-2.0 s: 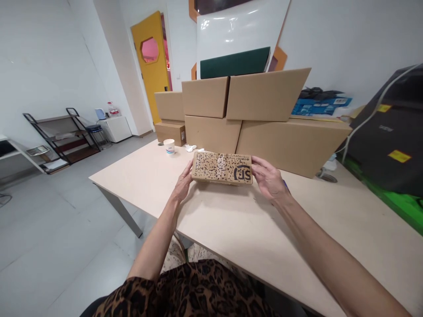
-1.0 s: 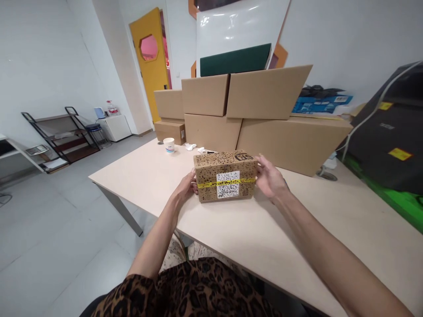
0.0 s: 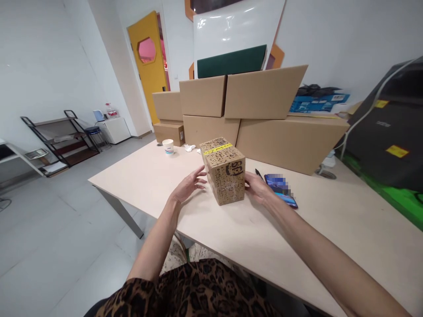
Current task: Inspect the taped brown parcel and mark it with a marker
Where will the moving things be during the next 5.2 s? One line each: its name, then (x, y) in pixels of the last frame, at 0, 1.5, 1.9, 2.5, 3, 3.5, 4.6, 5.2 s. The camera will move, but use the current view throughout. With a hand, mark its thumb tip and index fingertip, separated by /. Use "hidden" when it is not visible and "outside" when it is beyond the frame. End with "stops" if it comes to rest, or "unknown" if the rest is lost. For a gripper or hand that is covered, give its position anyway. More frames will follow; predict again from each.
speckled brown parcel with yellow tape: (223, 171) (220, 165) (221, 171) (216, 179) (217, 172) (221, 166) (233, 166) (228, 172)
left hand: (194, 173)/(205, 167) (192, 179)/(202, 178) (188, 178)/(201, 170) (194, 173)/(203, 168) (190, 177)/(201, 167) (200, 176)/(207, 168) (206, 176)/(207, 169) (203, 177)/(206, 162)
right hand: (236, 174)/(237, 176) (248, 170)/(240, 168) (247, 170)/(239, 167) (236, 172)/(231, 173) (234, 187)/(233, 162) (229, 182)/(232, 164) (240, 169)/(253, 157) (248, 169)/(240, 160)

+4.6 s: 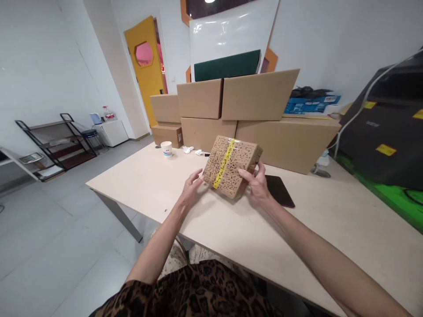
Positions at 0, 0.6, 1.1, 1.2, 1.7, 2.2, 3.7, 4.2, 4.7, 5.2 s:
speckled brown parcel with yellow tape: (231, 167) (227, 173) (226, 174) (224, 173) (222, 172) (216, 162) (221, 163) (222, 162) (231, 160) (225, 165)
left hand: (205, 177)/(206, 171) (202, 178)/(204, 164) (199, 174)/(210, 169) (195, 170)/(207, 168) (196, 178)/(204, 170) (204, 179)/(203, 177) (198, 144)/(208, 145) (214, 168)/(211, 162) (209, 154)/(205, 148) (205, 159)/(203, 147)
right hand: (238, 170)/(250, 158) (246, 169)/(238, 161) (253, 158)/(232, 162) unknown

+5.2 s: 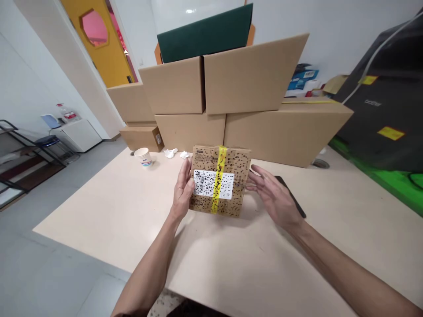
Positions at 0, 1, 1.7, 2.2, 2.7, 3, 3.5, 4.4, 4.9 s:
speckled brown parcel with yellow tape: (219, 181) (223, 184) (221, 183) (206, 186) (212, 187) (217, 176) (214, 172) (212, 168) (216, 170)
left hand: (193, 179)/(188, 159) (180, 185)/(182, 164) (198, 180)/(202, 170) (171, 169)/(187, 168) (185, 173)/(200, 181) (192, 176)/(196, 185) (192, 177)/(198, 186) (181, 175)/(185, 167) (207, 201)/(209, 180)
right hand: (262, 176)/(250, 166) (267, 176)/(256, 165) (247, 182)/(239, 175) (241, 226)/(230, 192) (228, 236)/(217, 212) (244, 214)/(240, 183) (238, 195)/(236, 169) (234, 196)/(233, 181) (223, 210)/(222, 207)

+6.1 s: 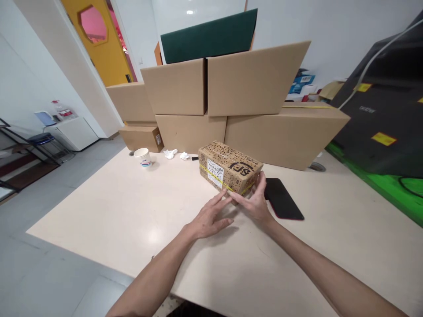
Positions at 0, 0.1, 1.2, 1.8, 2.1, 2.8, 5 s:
speckled brown parcel with yellow tape: (229, 168) (229, 168) (214, 186) stops
black marker pen: hidden hidden hidden (257, 185) (259, 172) (285, 170) (260, 152)
left hand: (233, 224)/(235, 198) (232, 220)/(233, 197) (196, 200)/(185, 164) (196, 201)/(182, 163) stops
right hand: (231, 193)/(258, 168) (231, 192)/(258, 167) (248, 200)/(245, 167) (258, 184)/(252, 188) (259, 175)/(260, 176) (251, 169)/(261, 169) (232, 156)/(245, 167)

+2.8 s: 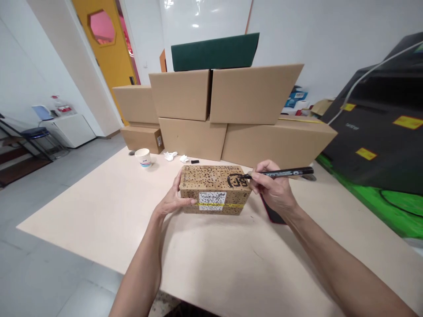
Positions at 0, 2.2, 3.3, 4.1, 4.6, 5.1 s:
speckled brown parcel with yellow tape: (215, 189) (214, 189) (215, 189) (201, 182) (204, 182) (208, 184)
black marker pen: (281, 173) (258, 157) (248, 212) (254, 208) (258, 205) (258, 205)
left hand: (195, 201)/(184, 165) (194, 201)/(182, 165) (195, 200)/(184, 166) (182, 187)/(183, 176) (183, 191)/(184, 180) (184, 192)/(185, 180)
right hand: (249, 173)/(258, 174) (233, 160)/(243, 171) (252, 201)/(239, 195) (234, 203)/(228, 197) unknown

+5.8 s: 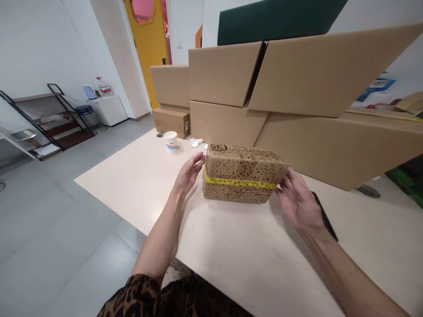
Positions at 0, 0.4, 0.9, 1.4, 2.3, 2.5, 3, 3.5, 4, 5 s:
speckled brown parcel with yellow tape: (243, 174) (243, 177) (240, 181) (243, 170) (255, 158) (256, 163) (263, 193) (256, 186) (257, 179) (251, 185)
left hand: (194, 157)/(202, 155) (207, 161)/(211, 161) (209, 162)/(209, 159) (207, 162)/(209, 155) (224, 171)/(227, 156) (218, 166)/(222, 153) (219, 168)/(230, 168) (228, 176)/(229, 161) (225, 168)/(230, 169) (222, 166)/(227, 173)
right hand: (288, 176)/(280, 167) (286, 176)/(276, 172) (284, 177)/(278, 178) (297, 176)/(287, 174) (289, 180)/(278, 182) (276, 184)/(278, 186) (289, 180)/(277, 181) (291, 179)/(281, 171) (297, 178)/(291, 178) (279, 205)/(268, 199)

